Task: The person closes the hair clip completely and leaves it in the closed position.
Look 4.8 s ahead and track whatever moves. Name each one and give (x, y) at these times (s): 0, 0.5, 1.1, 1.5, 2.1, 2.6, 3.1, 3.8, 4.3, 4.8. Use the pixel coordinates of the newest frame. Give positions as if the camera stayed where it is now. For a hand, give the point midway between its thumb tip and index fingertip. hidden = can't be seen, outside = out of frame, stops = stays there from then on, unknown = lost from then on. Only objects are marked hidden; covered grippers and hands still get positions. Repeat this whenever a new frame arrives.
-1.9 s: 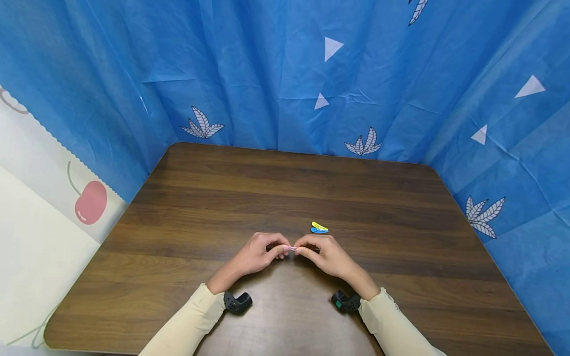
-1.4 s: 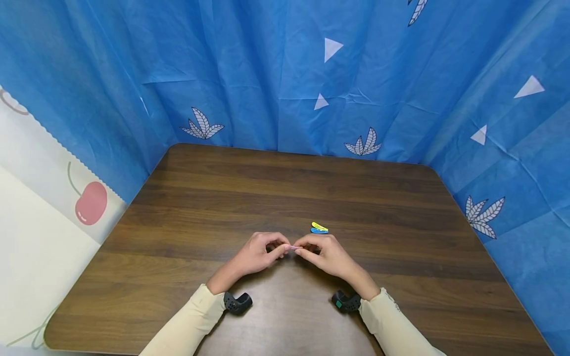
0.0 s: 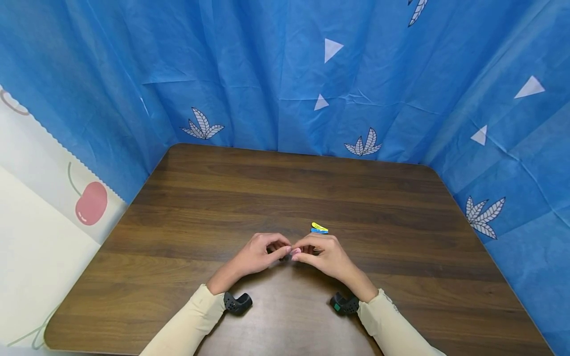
pink hair clip: (296, 251) (298, 248) (297, 251) (296, 251) (296, 250) (296, 250) (301, 252) (312, 254) (318, 254) (318, 255)
left hand: (290, 252) (289, 252) (291, 255) (291, 253) (291, 253) (292, 254) (295, 257) (308, 258) (312, 258) (313, 259)
right hand: (294, 258) (295, 255) (295, 258) (293, 256) (294, 255) (301, 254) (310, 256) (319, 257) (323, 259) (326, 258)

